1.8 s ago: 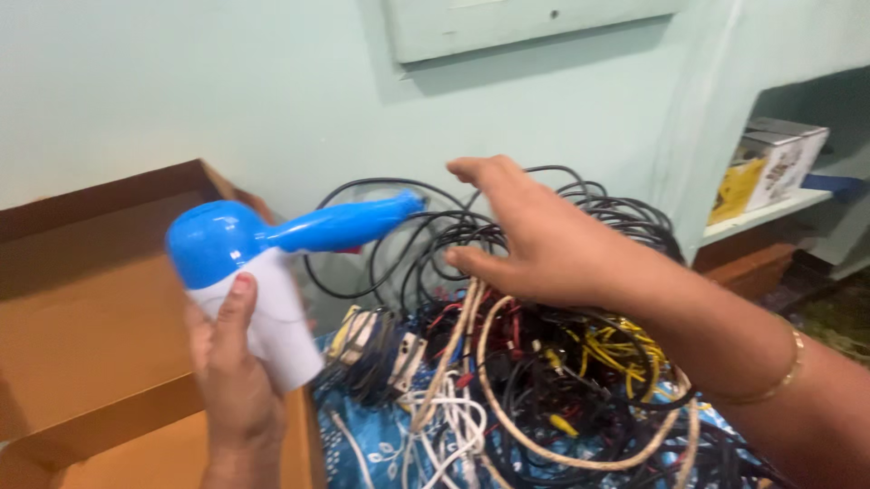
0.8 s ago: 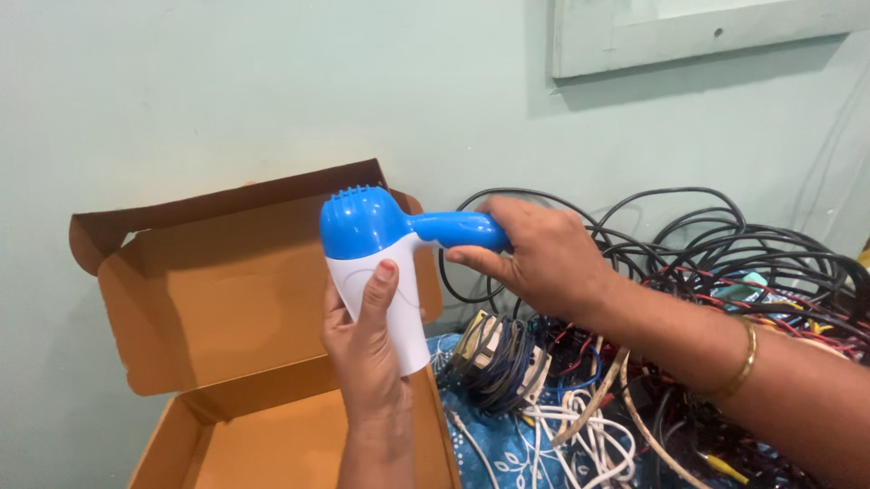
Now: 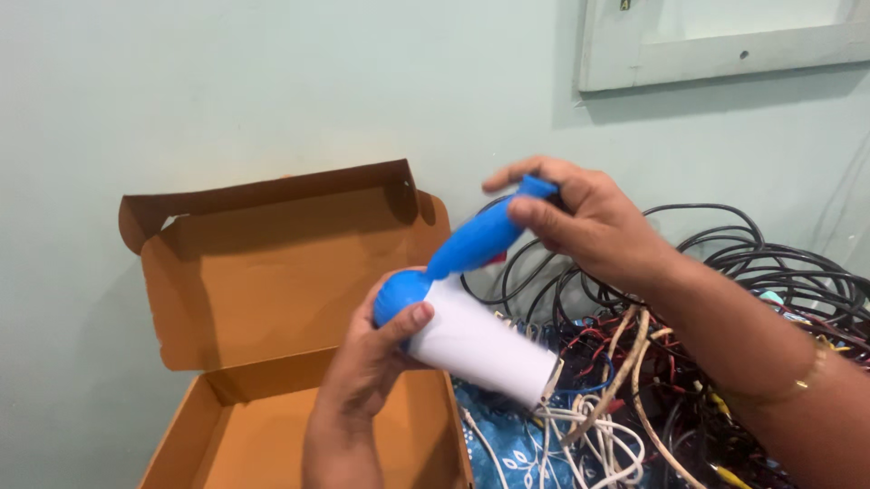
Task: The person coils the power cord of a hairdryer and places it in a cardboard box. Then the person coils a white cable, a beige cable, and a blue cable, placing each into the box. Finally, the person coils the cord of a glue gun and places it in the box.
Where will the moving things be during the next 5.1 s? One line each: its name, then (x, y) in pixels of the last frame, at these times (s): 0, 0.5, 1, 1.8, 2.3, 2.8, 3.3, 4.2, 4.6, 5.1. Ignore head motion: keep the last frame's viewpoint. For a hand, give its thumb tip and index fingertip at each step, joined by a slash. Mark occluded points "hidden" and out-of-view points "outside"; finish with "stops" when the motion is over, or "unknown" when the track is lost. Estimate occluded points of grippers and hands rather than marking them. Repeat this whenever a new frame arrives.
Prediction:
blue and white hairdryer: (455, 310) (420, 253) (434, 284) (286, 299) (386, 337) (287, 281) (412, 335) (381, 343) (361, 344) (366, 348)
left hand: (423, 308)/(421, 275) (365, 267)/(399, 239) (436, 308)/(385, 271) (287, 324)/(228, 313) (339, 381)/(325, 305) (307, 312)/(248, 312) (385, 367)/(359, 305) (316, 341)/(379, 283) (291, 350)/(352, 285) (325, 340)/(355, 293)
right hand: (513, 207)/(493, 189) (461, 282)/(451, 265) (521, 329)/(517, 317) (478, 403)/(459, 381) (429, 231)/(442, 227) (412, 385)/(409, 374) (430, 271)/(431, 270) (399, 304)/(408, 299) (390, 327)/(398, 309) (382, 363)/(373, 318)

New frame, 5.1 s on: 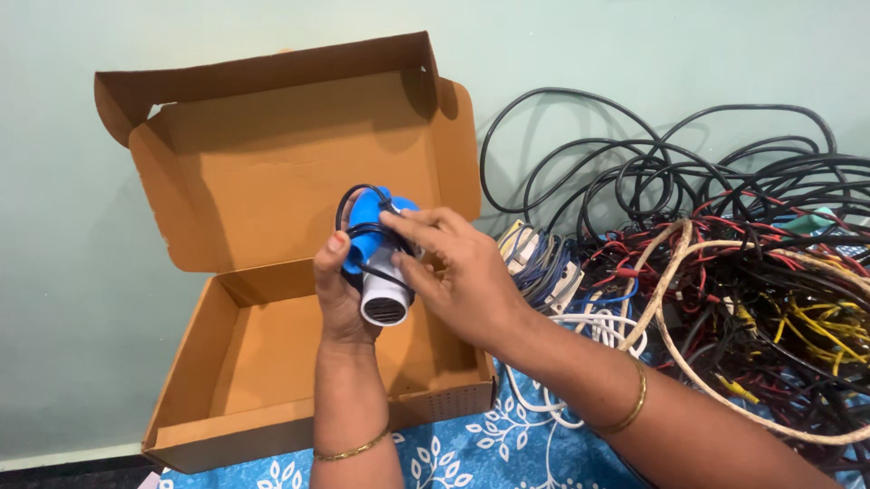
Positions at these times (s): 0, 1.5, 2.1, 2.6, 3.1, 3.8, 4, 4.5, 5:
blue and white hairdryer: (378, 255) (267, 302) (252, 332) (244, 338) stops
white cable: (585, 333) (585, 333) (585, 333) (585, 333) (585, 333) (597, 375) (620, 345) outside (724, 172)
beige cable: (666, 278) (666, 278) (666, 278) (666, 278) (666, 278) (721, 270) (674, 245) (676, 271) (676, 271)
left hand: (334, 238)/(365, 194) (301, 336)/(245, 276) (243, 388)/(223, 339) (356, 337)/(333, 263) (636, 282)/(605, 180) (634, 238)/(647, 227) (615, 222)/(622, 213) (744, 220)/(697, 185) (717, 250)/(714, 171)
right hand: (396, 264)/(386, 215) (323, 352)/(317, 350) (289, 368)/(284, 341) (368, 364)/(354, 282) (731, 255)/(733, 160) (626, 359)/(620, 347) (664, 298)/(637, 300) outside (832, 70)/(791, 53)

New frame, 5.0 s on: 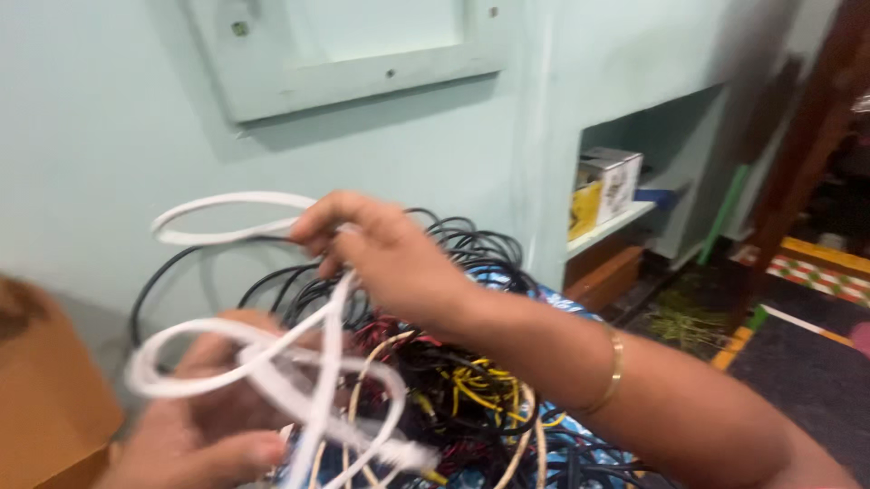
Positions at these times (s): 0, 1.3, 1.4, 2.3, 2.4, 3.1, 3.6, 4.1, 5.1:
white cable: (292, 340) outside outside (11, 469) outside outside (17, 487) outside outside
left hand: (265, 436)/(279, 344) outside outside (15, 445)/(52, 425) (8, 458)/(34, 426) outside outside outside outside
right hand: (336, 247)/(301, 241) (110, 362)/(105, 345) (120, 346)/(116, 337) (18, 419)/outside (19, 419)/(4, 392) outside/(18, 438) (105, 327)/(117, 323) outside (171, 288)/(144, 308)

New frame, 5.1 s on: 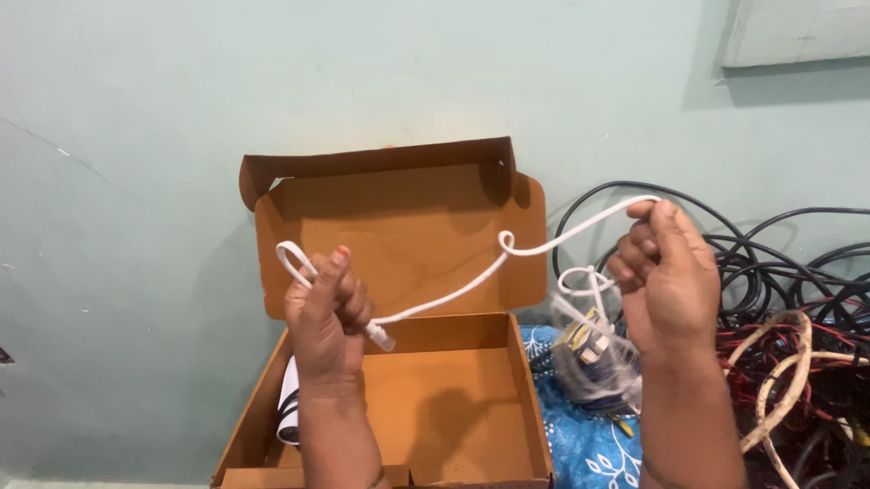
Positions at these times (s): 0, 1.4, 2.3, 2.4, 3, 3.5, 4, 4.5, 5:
white cable: (503, 251) (551, 296) (464, 293) (467, 294) (465, 331) (416, 315) (378, 317) (524, 328) (439, 296)
left hand: (342, 255)/(331, 289) (396, 274)/(390, 272) (413, 253)/(471, 237) (414, 244)/(476, 232) (406, 242)/(469, 238) (272, 263)/(321, 279) (202, 318)/(256, 306) (535, 298)/(532, 300) (380, 238)/(394, 237)
right hand: (661, 204)/(630, 215) (609, 242)/(583, 252) (459, 321)/(483, 298) (459, 319)/(474, 297) (466, 358)/(481, 363) (500, 326)/(505, 334) (532, 296)/(533, 292) (544, 261)/(545, 304) (529, 374)/(520, 345)

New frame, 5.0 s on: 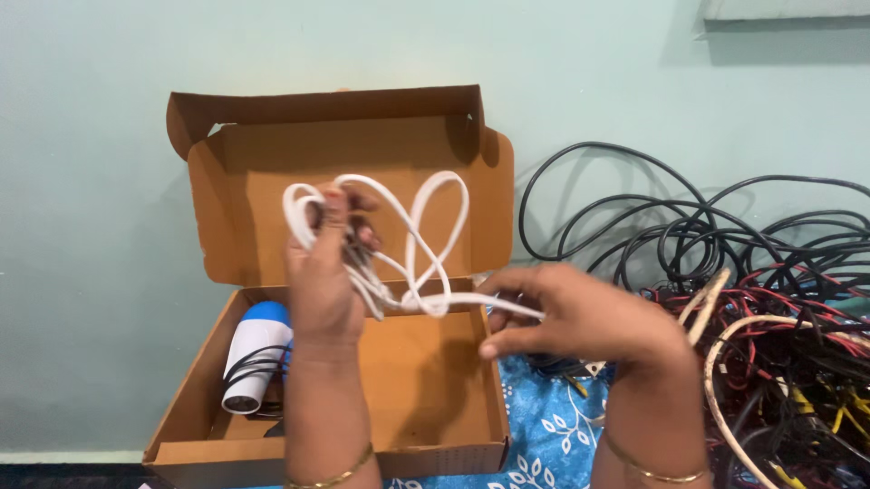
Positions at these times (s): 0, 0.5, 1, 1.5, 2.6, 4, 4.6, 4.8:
white cable: (394, 258) (486, 196) (359, 282) (405, 295) (414, 232) (343, 272) (386, 230) (403, 233)
left hand: (329, 193)/(345, 192) (394, 216)/(397, 214) (219, 216)/(237, 217) (298, 200)/(327, 233) (430, 216)/(426, 204) (275, 227)/(313, 215) (419, 211)/(423, 225) (425, 208)/(427, 221)
right hand: (487, 341)/(480, 312) (681, 165)/(654, 176) (524, 268)/(516, 266) (474, 313)/(462, 296) (529, 215)/(509, 211) (484, 249)/(482, 233) (510, 289)/(508, 292) (507, 218)/(501, 223)

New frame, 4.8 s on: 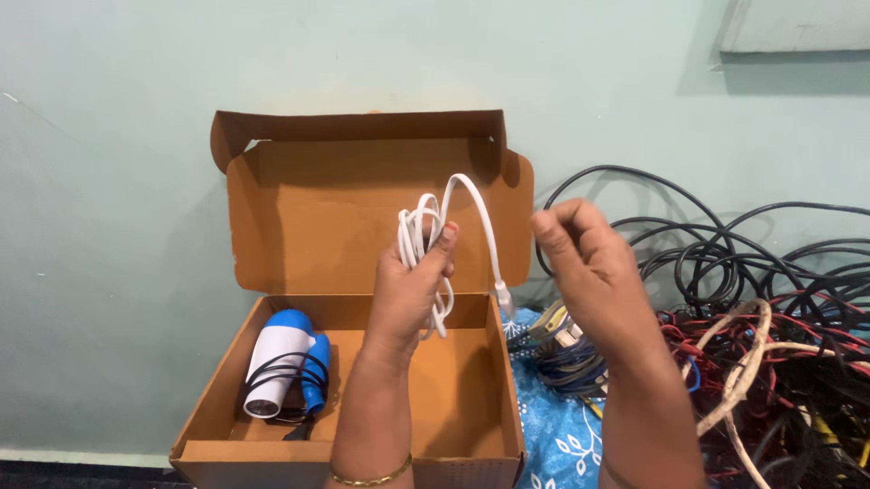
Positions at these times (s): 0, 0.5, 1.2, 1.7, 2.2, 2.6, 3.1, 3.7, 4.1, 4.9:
white cable: (432, 251) (425, 233) (409, 269) (320, 298) (302, 376) (321, 401) (308, 407) (259, 429) stops
beige cable: (734, 364) (734, 364) (734, 364) (734, 364) (734, 364) (734, 364) (734, 364) (734, 364) (734, 364) (796, 418)
left hand: (450, 228)/(451, 240) (446, 223)/(441, 237) (403, 224)/(417, 250) (298, 287)/(348, 304) (228, 389)/(239, 372) (252, 406)/(252, 399) (247, 396)/(236, 389) (487, 349)/(457, 306) (788, 333)/(754, 281) (822, 346)/(799, 316)
right hand: (529, 239)/(523, 244) (449, 277)/(460, 255) (461, 286)/(469, 255) (340, 359)/(335, 318) (300, 403)/(291, 388) (307, 408)/(292, 415) (297, 414)/(293, 400) (537, 425)/(525, 356) outside outside

